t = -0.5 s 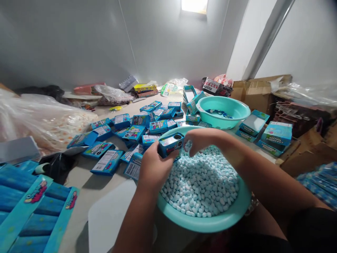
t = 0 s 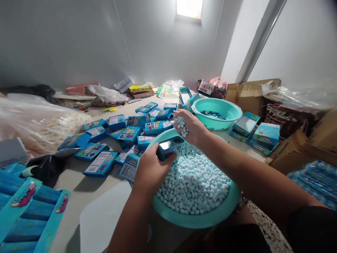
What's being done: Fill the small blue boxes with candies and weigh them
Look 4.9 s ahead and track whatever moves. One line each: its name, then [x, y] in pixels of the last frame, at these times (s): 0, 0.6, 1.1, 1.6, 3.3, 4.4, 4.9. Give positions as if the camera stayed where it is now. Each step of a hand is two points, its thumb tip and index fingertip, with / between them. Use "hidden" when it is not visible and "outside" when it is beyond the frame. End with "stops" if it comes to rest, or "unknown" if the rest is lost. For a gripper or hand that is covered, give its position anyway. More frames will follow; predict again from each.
small blue candy box: [170, 148] [168, 151] [169, 150] [170, 150] [157, 142] [108, 203] [108, 203]
handful of pale blue candies: [181, 126] [179, 134] [180, 132] [181, 134] hidden hidden hidden
small blue candy box: [101, 163] [101, 163] [101, 163] [101, 163] [101, 163] [101, 163] [127, 155]
left hand: [176, 154]/[170, 148] [176, 155]/[170, 152] [175, 155]/[170, 151] [176, 155]/[170, 154] [163, 143]/[155, 139] [106, 156]/[100, 140] [121, 162]/[114, 150]
right hand: [172, 113]/[178, 114] [174, 118]/[180, 121] [180, 115]/[182, 122] [179, 116]/[182, 124] unknown

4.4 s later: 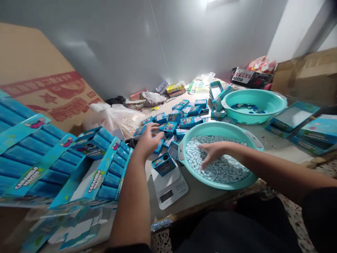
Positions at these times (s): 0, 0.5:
small blue candy box: [158, 145] [171, 139]
left hand: [163, 138]/[158, 129] [169, 143]/[165, 135]
right hand: [202, 170]/[196, 146] [206, 159]/[200, 146]

